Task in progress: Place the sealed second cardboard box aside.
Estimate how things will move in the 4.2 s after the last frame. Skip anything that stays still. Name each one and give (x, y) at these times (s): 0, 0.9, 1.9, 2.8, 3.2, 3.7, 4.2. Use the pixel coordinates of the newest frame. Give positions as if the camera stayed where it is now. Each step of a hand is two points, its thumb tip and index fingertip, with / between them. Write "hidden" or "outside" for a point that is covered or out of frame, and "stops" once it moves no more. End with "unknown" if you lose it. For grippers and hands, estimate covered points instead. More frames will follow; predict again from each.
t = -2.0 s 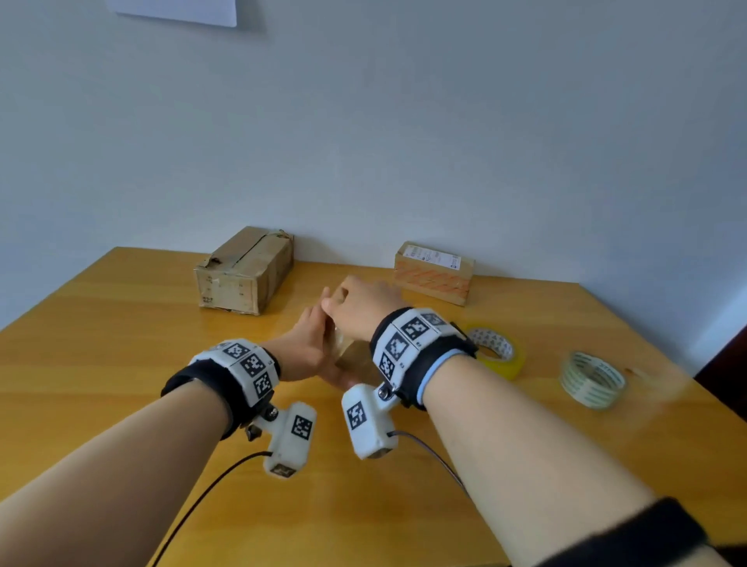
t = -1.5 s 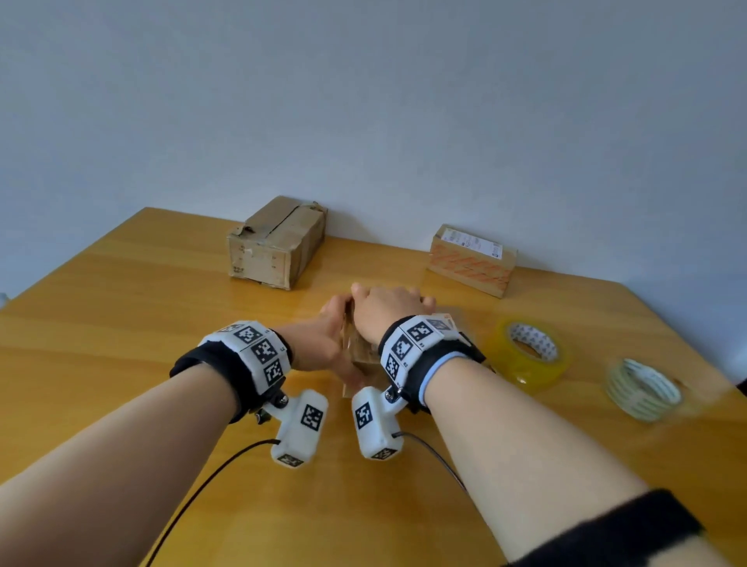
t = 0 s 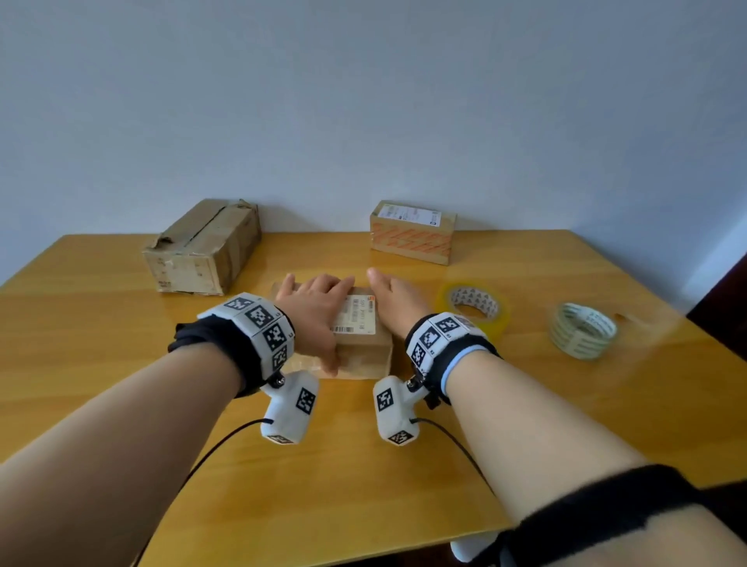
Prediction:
small cardboard box with pale shipping label: (348, 331) (343, 242) (328, 226) (343, 266) (330, 263) (308, 231) (309, 233)
left hand: (342, 372)/(354, 275) (330, 311)/(312, 179) (312, 281)/(334, 231) (284, 279)/(323, 234) (286, 295)/(292, 278) (285, 267)/(278, 219) (274, 248)/(289, 232)
right hand: (370, 265)/(368, 304) (397, 175)/(382, 206) (369, 154)/(364, 181) (391, 267)/(403, 255) (337, 270)/(360, 253) (338, 251)/(329, 241) (355, 246)/(331, 238)

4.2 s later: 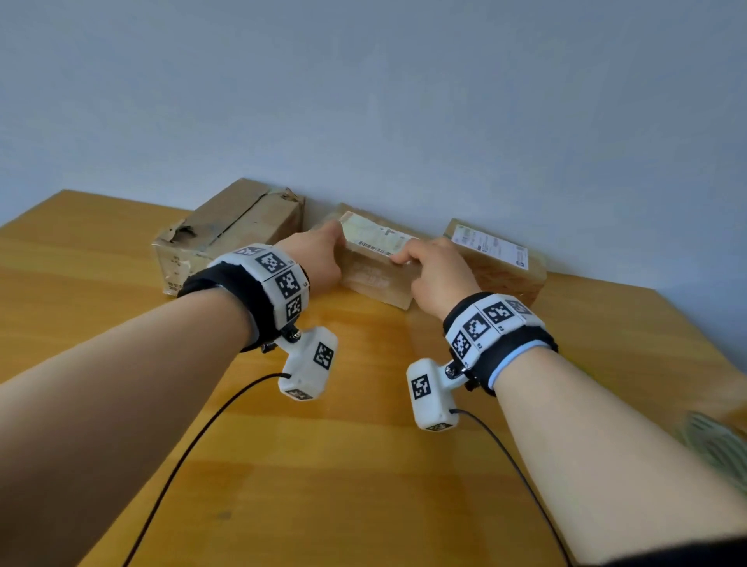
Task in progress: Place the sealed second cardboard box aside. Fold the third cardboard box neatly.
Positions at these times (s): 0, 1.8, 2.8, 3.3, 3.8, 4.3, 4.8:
small cardboard box with pale shipping label: (376, 257) (413, 256) stops
long worn cardboard box: (229, 231) (407, 377) (427, 339) (424, 336) (413, 337) (407, 336) (405, 333)
left hand: (322, 264)/(342, 244) (354, 358)/(354, 369) (419, 350)/(412, 319) (403, 351)/(413, 329) (400, 347)/(415, 350) (401, 343)/(416, 351) (397, 342)/(396, 315)
right hand: (424, 279)/(394, 261) (452, 347)/(459, 372) (453, 317)/(460, 315) (433, 336)/(444, 313) (421, 332)/(424, 315) (415, 334)/(422, 315) (407, 346)/(423, 311)

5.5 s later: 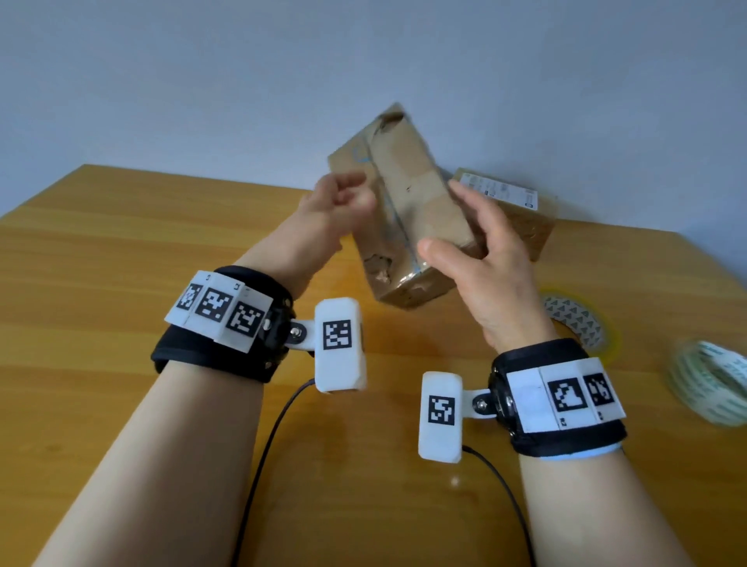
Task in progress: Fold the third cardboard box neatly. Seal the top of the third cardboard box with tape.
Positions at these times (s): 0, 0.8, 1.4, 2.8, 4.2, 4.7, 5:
long worn cardboard box: (403, 207) (416, 213) (398, 262) stops
yellow tape roll: (574, 324) (574, 324) (574, 324) (498, 260) (434, 180) (397, 192) (433, 188)
left hand: (381, 192)/(367, 173) (372, 257)/(392, 252) (378, 293)/(370, 254) (487, 267)/(507, 202) (376, 157)/(363, 157) (318, 188)/(320, 186) (339, 203)/(341, 201)
right hand: (424, 240)/(453, 178) (431, 248)/(463, 205) (412, 270)/(428, 250) (497, 220)/(491, 244) (443, 208)/(463, 138) (408, 190)/(440, 172) (439, 182)/(467, 157)

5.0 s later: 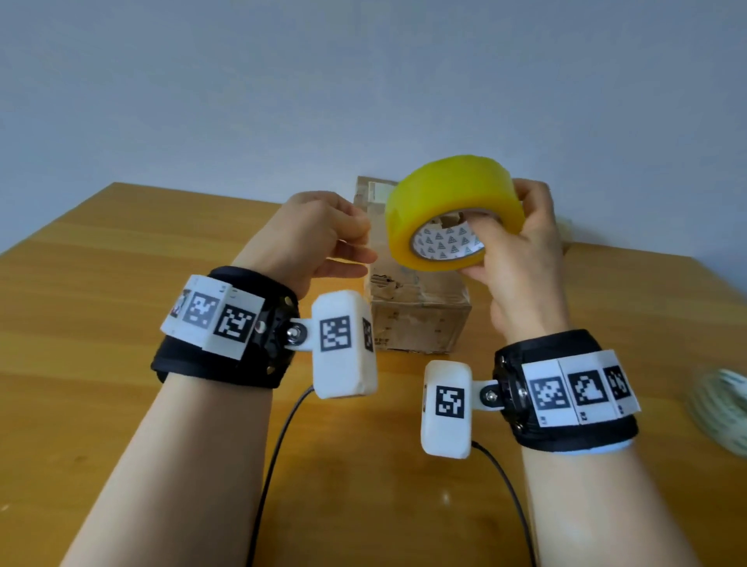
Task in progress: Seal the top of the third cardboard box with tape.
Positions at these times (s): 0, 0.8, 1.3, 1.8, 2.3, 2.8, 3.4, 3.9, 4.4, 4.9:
yellow tape roll: (454, 214) (454, 224) (479, 238) (474, 241) (481, 244) (478, 244) (479, 243) (485, 240) (485, 241) (538, 244)
left hand: (363, 226)/(364, 224) (354, 257)/(352, 259) (343, 274)/(335, 271) (345, 283)/(341, 284) (361, 291)/(359, 294) (370, 284)/(358, 291) (393, 303)/(400, 259) (398, 301)/(395, 260) (404, 302)/(399, 278) (395, 293)/(396, 260)
right hand: (460, 208)/(487, 186) (467, 208)/(482, 194) (510, 227)/(516, 178) (513, 232)/(514, 171) (507, 231)/(519, 190) (498, 226)/(509, 210) (492, 219)/(508, 208) (508, 227)/(517, 197) (516, 231)/(523, 206) (574, 232)/(575, 204)

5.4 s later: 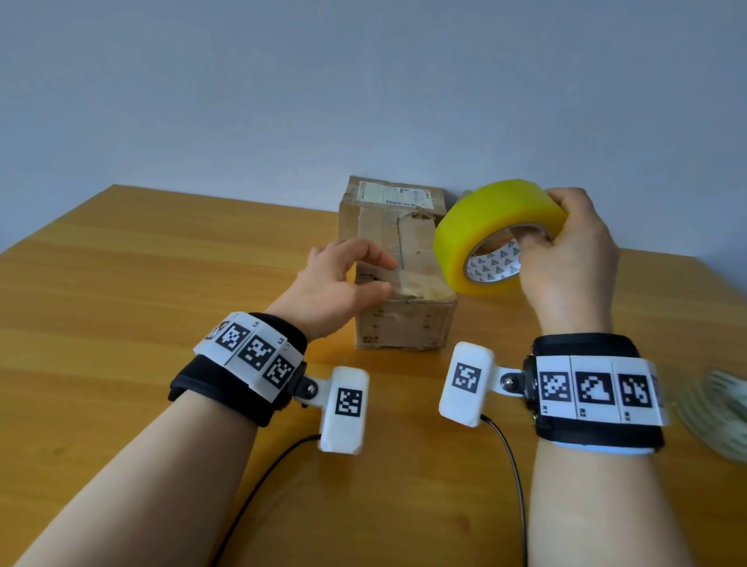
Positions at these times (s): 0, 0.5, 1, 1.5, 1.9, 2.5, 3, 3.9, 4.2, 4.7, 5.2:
yellow tape roll: (498, 236) (506, 216) (499, 203) (485, 210) (489, 214) (503, 233) (509, 248) (507, 246) (509, 239) (529, 256) (490, 341)
left hand: (390, 283)/(399, 261) (411, 272)/(410, 260) (406, 252)/(395, 226) (375, 264)/(380, 258) (336, 263)/(341, 261) (359, 273)/(339, 252) (374, 270)/(348, 246) (372, 267)/(345, 239) (356, 245)/(343, 217) (388, 256)/(390, 235) (449, 322)/(451, 300)
right hand: (530, 225)/(537, 196) (533, 207)/(546, 186) (512, 192)/(531, 183) (494, 199)/(512, 190) (501, 214)/(515, 174) (535, 229)/(544, 195) (534, 237)/(545, 205) (539, 240)/(544, 205) (538, 235)/(550, 201) (524, 257)/(526, 262) (513, 362)/(497, 370)

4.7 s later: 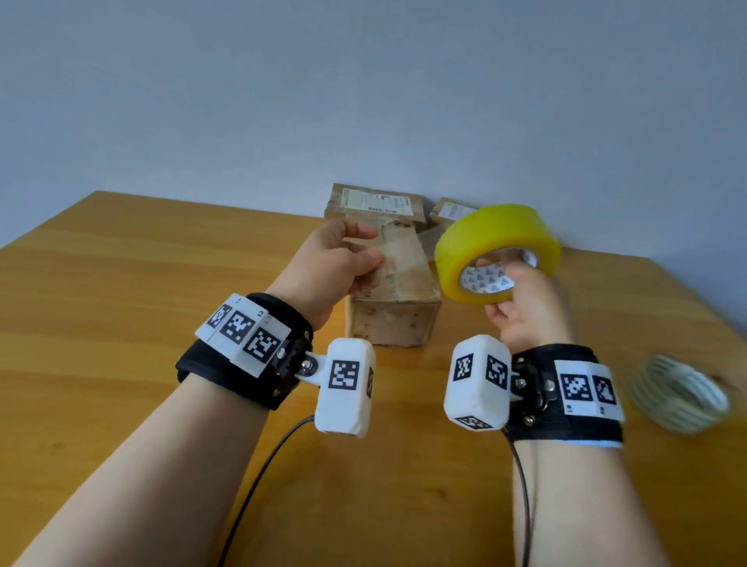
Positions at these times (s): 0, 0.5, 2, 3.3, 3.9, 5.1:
yellow tape roll: (496, 255) (464, 331) (478, 364) (493, 370) (479, 361) (491, 368)
black-handled scissors: hidden hidden (555, 441) (570, 356) (535, 345) (512, 323)
left hand: (371, 256)/(372, 237) (427, 314)/(428, 294) (409, 360)/(428, 336) (458, 304)/(470, 282) (447, 279)/(453, 274) (489, 311)/(484, 304)
right hand: (492, 256)/(495, 261) (485, 351)/(471, 358) (575, 455)/(595, 447) (566, 372)/(544, 326) (549, 354)/(518, 320) (476, 341)/(505, 301)

